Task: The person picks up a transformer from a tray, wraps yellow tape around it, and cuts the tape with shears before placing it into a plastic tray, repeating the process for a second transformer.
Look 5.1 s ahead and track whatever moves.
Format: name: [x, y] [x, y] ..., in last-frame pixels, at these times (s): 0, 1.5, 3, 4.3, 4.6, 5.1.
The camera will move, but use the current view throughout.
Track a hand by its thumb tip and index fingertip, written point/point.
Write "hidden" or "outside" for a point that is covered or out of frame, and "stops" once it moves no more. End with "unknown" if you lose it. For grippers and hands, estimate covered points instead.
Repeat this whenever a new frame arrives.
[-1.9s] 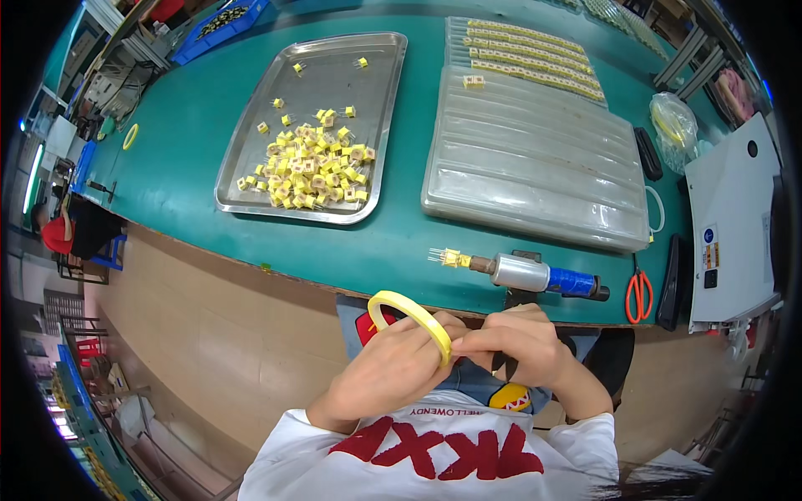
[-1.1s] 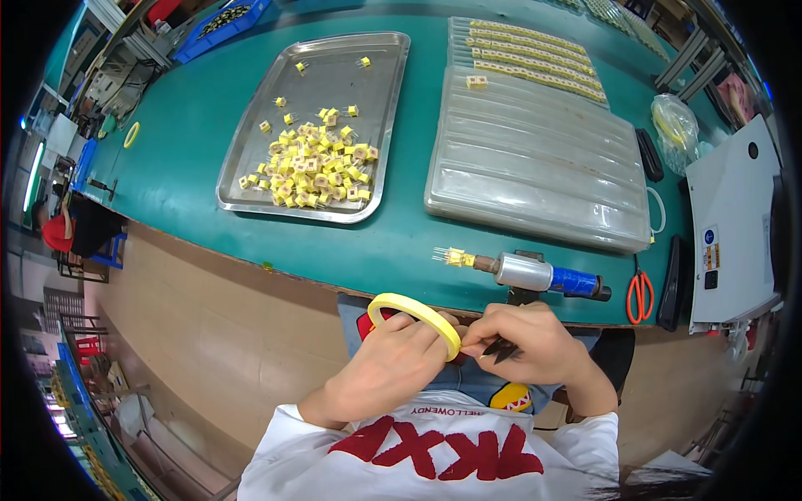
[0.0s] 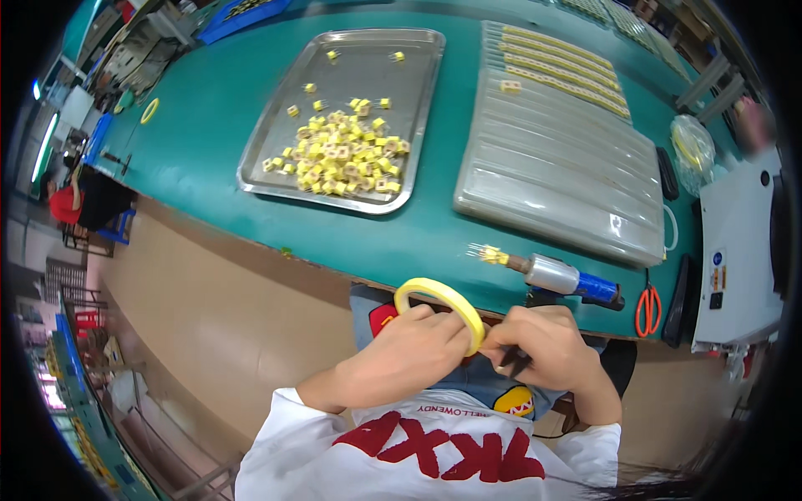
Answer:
yellow tape roll: [440, 314] [473, 279] [476, 268] [463, 290] [466, 270] [467, 276]
small black shears: [515, 359] [549, 223] [532, 254] [634, 261] [632, 389] [623, 355]
black winder crank handle: [618, 302] hidden hidden [609, 261] [601, 331] [593, 323]
left hand: [443, 352]/[462, 330] [479, 290]/[484, 331] [479, 290]/[482, 323] [461, 312]/[466, 328] [468, 294]/[471, 310] [464, 303]/[468, 320]
right hand: [495, 356]/[494, 344] [509, 247]/[516, 241] [499, 274]/[503, 261] [645, 243]/[642, 219] [656, 366]/[661, 334] [633, 309]/[643, 291]

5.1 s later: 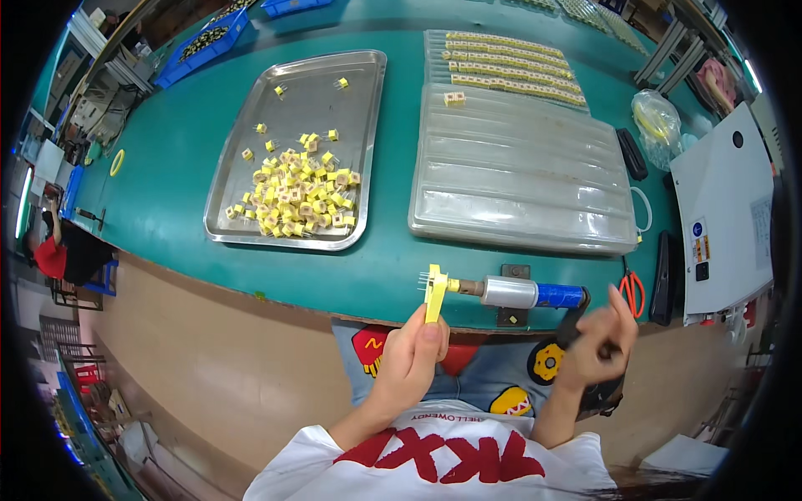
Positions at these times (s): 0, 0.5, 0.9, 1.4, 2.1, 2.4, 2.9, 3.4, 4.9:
yellow tape roll: [434, 298] [437, 287] [437, 272] [427, 274] [426, 276] [367, 262] [238, 237] [241, 312] [402, 345]
small black shears: [606, 351] [639, 249] [628, 358] [572, 344] [513, 342] [488, 341] [511, 99] [473, 97] [506, 350]
small yellow transformer: [460, 99] [460, 99] [460, 99] [460, 99] [460, 99] [460, 99] [460, 99] [458, 98] [462, 371]
black winder crank handle: [571, 323] [590, 260] [587, 333] [580, 336] [585, 320] [588, 313] [592, 302] stops
left hand: [433, 326]/[441, 340] [438, 315]/[446, 329] [441, 289]/[450, 300] [422, 293]/[445, 314] [440, 304]/[451, 309] [404, 303]/[414, 276] [273, 245]/[265, 238] [280, 338]/[239, 284] [467, 371]/[466, 358]
right hand: [611, 304]/[619, 283] [640, 208]/[643, 189] [624, 311]/[624, 287] [526, 346]/[564, 309] [486, 313]/[475, 295] [505, 340]/[503, 318] [498, 102]/[501, 85] [470, 98]/[470, 84] [468, 369]/[463, 362]

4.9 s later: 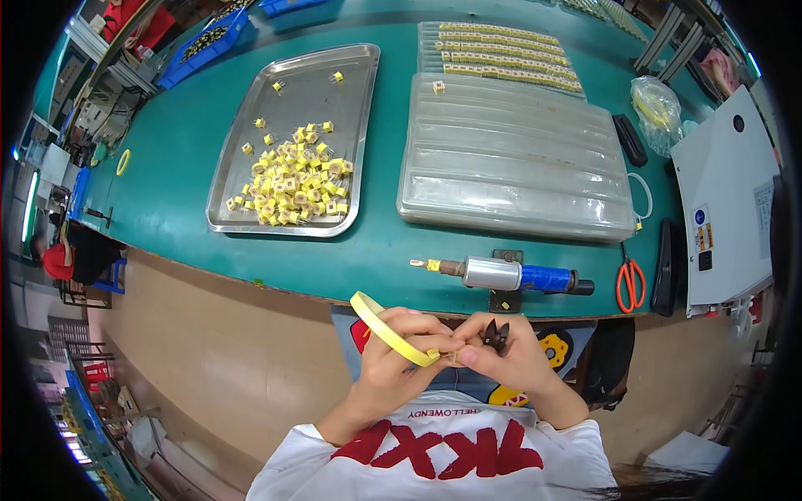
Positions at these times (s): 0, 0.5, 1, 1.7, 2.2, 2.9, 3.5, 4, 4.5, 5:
yellow tape roll: [392, 329] [385, 335] [383, 325] [375, 325] [402, 319] [414, 322] [385, 329] [389, 321] stops
small black shears: [496, 336] [493, 338] [489, 335] [493, 338] [497, 382] [509, 342] [490, 342] [497, 354] [485, 337] [486, 340]
left hand: [458, 358]/[456, 343] [451, 349]/[449, 341] [453, 356]/[445, 341] [449, 349]/[440, 335] [451, 378]/[438, 331] [458, 374]/[452, 353] [456, 360]/[447, 346] [450, 364]/[437, 348] [452, 357]/[439, 342] [448, 358]/[436, 342]
right hand: [457, 354]/[453, 347] [456, 348]/[446, 342] [452, 365]/[441, 348] [459, 360]/[443, 342] [461, 363]/[452, 336] [464, 371]/[462, 352] [459, 365]/[456, 343] [458, 375]/[446, 348] stops

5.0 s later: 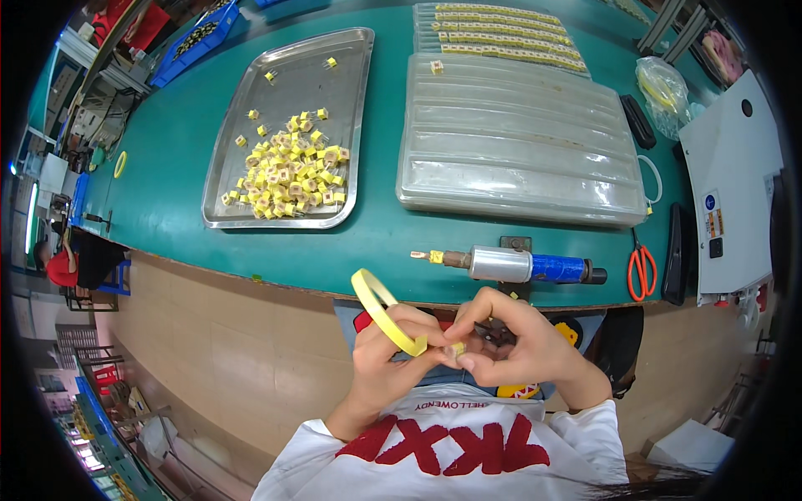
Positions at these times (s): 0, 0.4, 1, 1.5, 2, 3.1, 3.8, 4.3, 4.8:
yellow tape roll: [387, 311] [390, 312] [352, 244] [363, 236] [392, 287] [428, 287] [435, 268] stops
small black shears: [495, 333] [494, 329] [530, 339] [554, 335] [509, 338] [479, 212] [456, 205] [490, 236] [475, 246]
small yellow transformer: [457, 349] [451, 356] [406, 259] [409, 250] [421, 258] stops
left hand: [455, 352]/[442, 336] [456, 358]/[441, 339] [426, 265]/[408, 243] [426, 257]/[417, 240] [436, 314]/[432, 277] [430, 287]/[462, 321] [438, 289]/[469, 312] stops
right hand: [462, 369]/[457, 342] [459, 370]/[447, 336] [494, 357]/[482, 327] [525, 339]/[517, 321] [474, 336]/[461, 302] [443, 240]/[455, 239] [424, 249]/[446, 257] [464, 256]/[454, 242] [444, 267]/[459, 253]

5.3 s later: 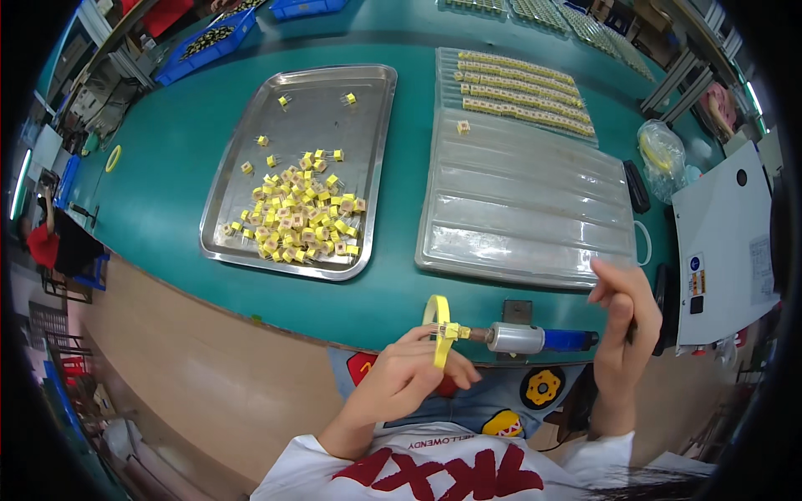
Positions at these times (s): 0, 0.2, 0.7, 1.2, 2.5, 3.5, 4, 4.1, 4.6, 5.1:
yellow tape roll: [437, 331] [438, 368] [435, 356] [439, 326] [441, 314] [441, 322] [432, 317] [432, 317] [435, 317] [417, 318]
small black shears: [630, 329] [637, 326] [649, 320] [644, 391] [603, 355] [553, 364] [509, 368] [497, 362] [477, 346] [482, 352]
black winder crank handle: [593, 339] [594, 344] [603, 312] [602, 353] [593, 339] [592, 332] hidden hidden hidden hidden
left hand: [445, 365]/[462, 376] [434, 407]/[444, 400] [434, 384]/[434, 399] [436, 350]/[441, 369] [442, 346]/[445, 355] [429, 343]/[456, 355] [439, 347]/[455, 355] [440, 346]/[455, 354] [442, 348]/[455, 360] [403, 349]/[437, 351]
right hand: [599, 299]/[586, 272] [592, 352]/[584, 333] [649, 288]/[657, 270] [644, 338]/[653, 349] [590, 328]/[585, 312] [592, 339]/[587, 338] [516, 364]/[524, 349] [510, 364]/[508, 341] [500, 353]/[490, 317] [521, 364]/[502, 323]

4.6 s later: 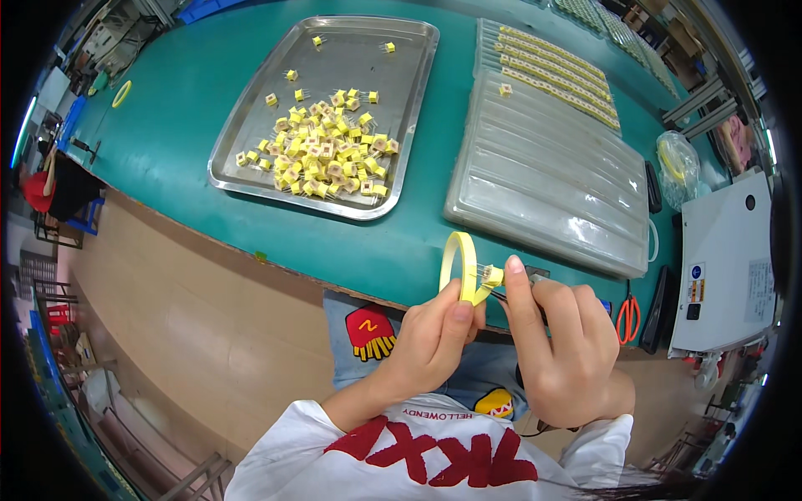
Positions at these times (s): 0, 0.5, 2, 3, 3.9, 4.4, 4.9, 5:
yellow tape roll: [460, 268] [443, 267] [370, 323] [461, 344] [429, 336] [423, 341] [435, 324] [431, 328]
small black shears: [505, 299] [508, 307] [589, 198] [534, 403] [527, 361] [521, 366] [523, 359] [522, 357]
small yellow transformer: [505, 90] [505, 90] [542, 193] [480, 377] stops
left hand: [467, 300]/[474, 317] [429, 296]/[455, 306] [400, 397]/[390, 320] [480, 388]/[486, 367] [479, 375]/[490, 362] [475, 371]/[489, 362] stops
right hand: [525, 310]/[525, 268] [542, 326]/[535, 276] [545, 206]/[556, 184] [497, 388]/[499, 374] [497, 381]/[490, 358] [490, 383]/[489, 363] [485, 389]/[488, 359] [485, 385]/[486, 356]

